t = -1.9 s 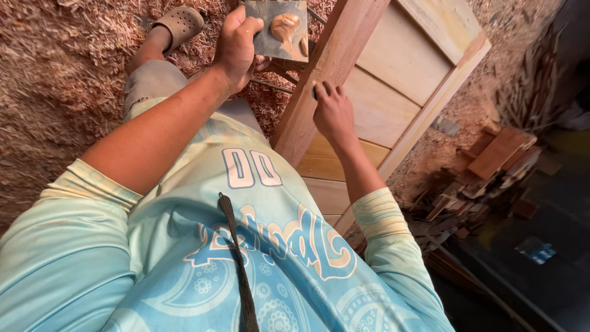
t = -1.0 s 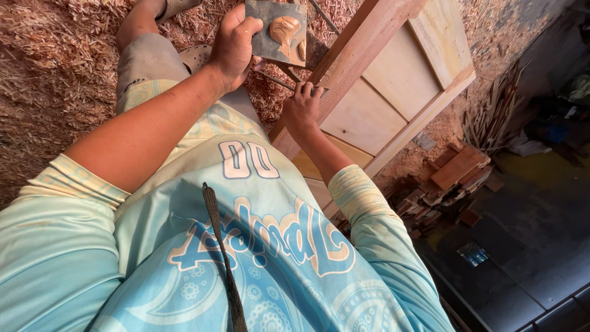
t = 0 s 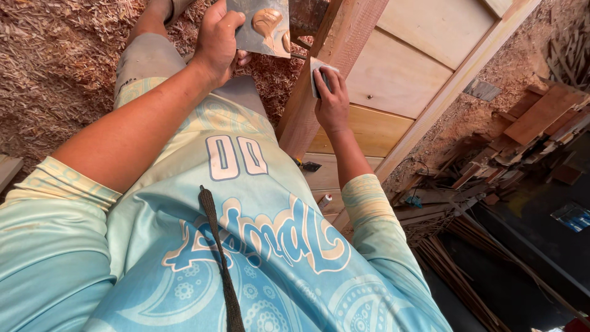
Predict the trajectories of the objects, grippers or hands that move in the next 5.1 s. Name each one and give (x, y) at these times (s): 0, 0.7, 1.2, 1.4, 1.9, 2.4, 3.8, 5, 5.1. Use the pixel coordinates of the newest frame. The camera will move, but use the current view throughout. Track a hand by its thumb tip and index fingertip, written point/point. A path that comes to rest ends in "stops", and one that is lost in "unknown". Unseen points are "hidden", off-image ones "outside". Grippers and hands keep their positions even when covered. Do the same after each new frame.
metal plate with a blob of wood filler: (260, 26) (267, 35) (366, 53) (377, 80) (381, 72) (359, 58) (362, 62) (358, 72) (360, 58)
flat metal putty scraper: (323, 77) (324, 87) (331, 108) (387, 144) (369, 138) (361, 107) (372, 103) (367, 113) (365, 114)
left hand: (242, 17)/(248, 18) (248, 26)/(258, 23) (356, 38)/(362, 39) (379, 66)/(383, 70) (381, 61)/(384, 64) (361, 43)/(366, 47) (365, 48)/(368, 54) (361, 57)/(366, 63) (361, 45)/(365, 50)
right hand: (324, 95)/(315, 73) (331, 100)/(322, 82) (329, 115)/(339, 102) (379, 154)/(394, 141) (366, 152)/(374, 132) (358, 106)/(366, 97) (369, 105)/(372, 95) (371, 115)/(371, 116) (368, 116)/(367, 115)

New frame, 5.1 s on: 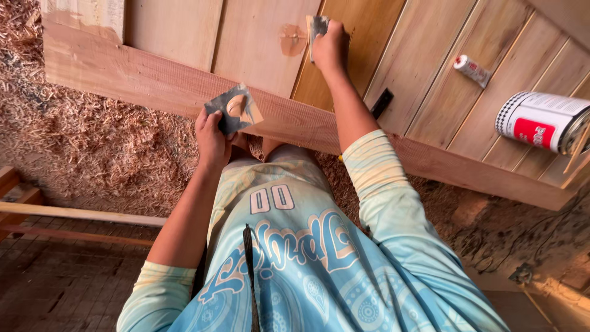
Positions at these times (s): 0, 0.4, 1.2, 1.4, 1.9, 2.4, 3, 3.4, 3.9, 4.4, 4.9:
metal plate with a blob of wood filler: (233, 109) (217, 106) (298, 99) (319, 111) (311, 115) (314, 156) (336, 135) (337, 132) (353, 121) (337, 129) (334, 133)
flat metal putty scraper: (317, 37) (285, 31) (341, 132) (359, 129) (378, 103) (354, 93) (364, 71) (363, 91) (375, 131) (372, 60) (370, 24)
left hand: (220, 113)/(224, 106) (203, 110)/(207, 102) (284, 94)/(290, 90) (307, 102)/(314, 99) (299, 119)/(300, 114) (305, 164)/(305, 160) (324, 138)/(327, 131) (327, 136)/(328, 131) (340, 120)/(345, 118) (328, 137)/(330, 130) (325, 139)/(327, 133)
right hand: (319, 34)/(319, 31) (281, 42)/(279, 34) (345, 140)/(343, 123) (376, 137)/(362, 125) (394, 101)/(378, 99) (363, 96)/(350, 101) (365, 66)/(354, 75) (377, 85)/(362, 90) (389, 119)/(371, 133) (380, 60)/(365, 65) (392, 24)/(374, 25)

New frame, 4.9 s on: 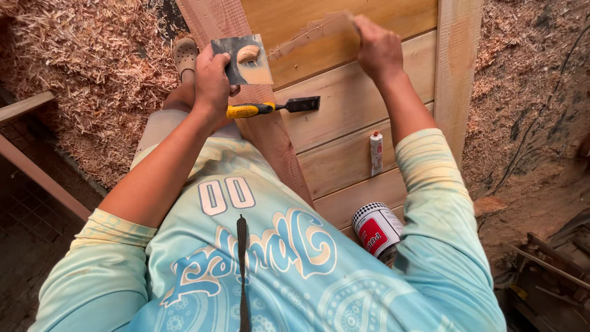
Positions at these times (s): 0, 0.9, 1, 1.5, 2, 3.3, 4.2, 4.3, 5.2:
metal plate with a blob of wood filler: (242, 60) (225, 59) (225, 63) (224, 60) (227, 58) (243, 65) (245, 53) (256, 63) (274, 119)
flat metal putty scraper: (352, 20) (287, 52) (288, 56) (279, 49) (315, 30) (317, 53) (320, 69) (322, 85) (300, 180)
left hand: (226, 54)/(235, 51) (208, 55)/(216, 49) (207, 55)/(214, 49) (207, 58)/(215, 53) (212, 56)/(219, 52) (227, 57)/(236, 51) (225, 49)/(235, 44) (239, 52)/(249, 49) (281, 112)/(283, 116)
right hand: (365, 40)/(353, 25) (303, 57)/(290, 48) (295, 62)/(281, 51) (292, 54)/(280, 46) (318, 44)/(306, 34) (335, 62)/(325, 43) (316, 79)/(320, 60) (320, 98)/(326, 81) (302, 199)/(300, 181)

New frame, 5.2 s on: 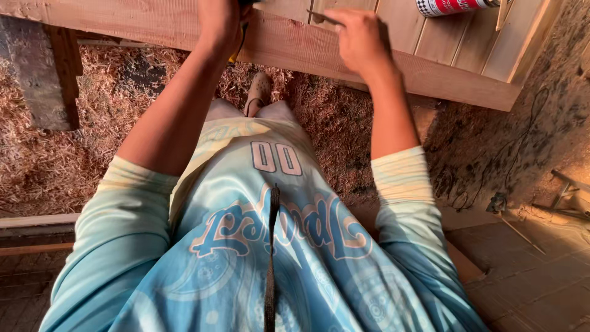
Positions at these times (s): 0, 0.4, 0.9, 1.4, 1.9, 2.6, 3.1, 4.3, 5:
metal plate with a blob of wood filler: (245, 5) (217, 61) (234, 64) (247, 64) (261, 60) (291, 63) (300, 61) (292, 41) (270, 35)
flat metal putty scraper: (322, 17) (296, 27) (301, 34) (299, 38) (343, 59) (342, 48) (342, 47) (338, 29) outside
left hand: outside (199, 61)/(200, 59) (217, 67)/(220, 63) (231, 64)/(234, 61) (248, 60)/(249, 57) (279, 57)/(282, 55) (288, 55)/(290, 52) (278, 37)/(284, 30) (256, 33)/(259, 28)
right hand: (341, 27)/(322, 17) (305, 32)/(295, 25) (306, 37)/(295, 29) (305, 38)/(297, 34) (344, 62)/(336, 56) (345, 53)/(337, 47) (342, 49)/(339, 43) (343, 28)/(333, 25) outside

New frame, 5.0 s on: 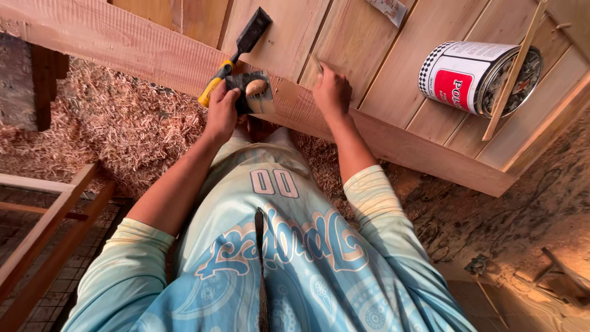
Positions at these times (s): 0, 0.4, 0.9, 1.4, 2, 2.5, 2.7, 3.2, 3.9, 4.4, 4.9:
metal plate with a blob of wood filler: (250, 93) (240, 52) (216, 35) (185, 52) (211, 76) (209, 64) (205, 64) (217, 64) (246, 83) (235, 84) (234, 77)
flat metal putty scraper: (317, 65) (307, 54) (275, 55) (275, 65) (308, 7) (275, 13) (277, 5) outside outside outside outside
chisel with yellow and black handle: (233, 60) (230, 56) (211, 36) (212, 36) (224, 50) (228, 54) (227, 53) (226, 54) (234, 58) stops
left hand: (236, 89)/(241, 85) (226, 56)/(231, 50) (199, 42)/(203, 31) (165, 44)/(177, 46) (197, 68)/(204, 68) (190, 57)/(201, 56) (188, 55)/(199, 55) (203, 60)/(208, 56) (231, 71)/(237, 76) (217, 71)/(223, 71) (216, 66)/(223, 64)
right hand: (324, 68)/(321, 55) (308, 62)/(308, 47) (278, 60)/(266, 47) (289, 62)/(275, 48) (320, 17)/(308, 2) (280, 15)/outside (290, 15)/(279, 4) (281, 13)/outside outside outside outside

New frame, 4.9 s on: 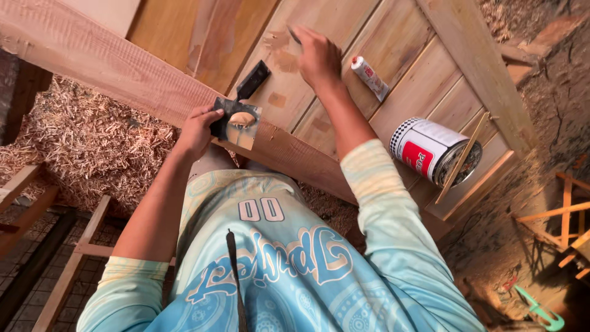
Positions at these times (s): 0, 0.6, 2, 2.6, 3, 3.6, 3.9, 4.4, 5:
metal plate with a blob of wood filler: (235, 123) (244, 111) (250, 124) (264, 121) (296, 133) (347, 199) (358, 224) (361, 201) (334, 205)
flat metal putty scraper: (295, 35) (305, 71) (329, 121) (346, 115) (336, 161) (364, 226) (381, 252) (386, 217) (373, 196)
left hand: (220, 110)/(227, 109) (229, 100)/(238, 100) (244, 105)/(252, 108) (253, 108)/(261, 111) (293, 117)/(299, 124) (347, 191)/(350, 191) (363, 213)/(364, 210) (360, 195)/(363, 194) (329, 199)/(332, 201)
right hand: (289, 48)/(287, 30) (310, 76)/(299, 57) (343, 129)/(342, 114) (342, 121)/(348, 106) (335, 170)/(340, 161) (367, 226)/(369, 222) (388, 253)/(383, 249) (389, 222)/(384, 214) (374, 200)/(364, 199)

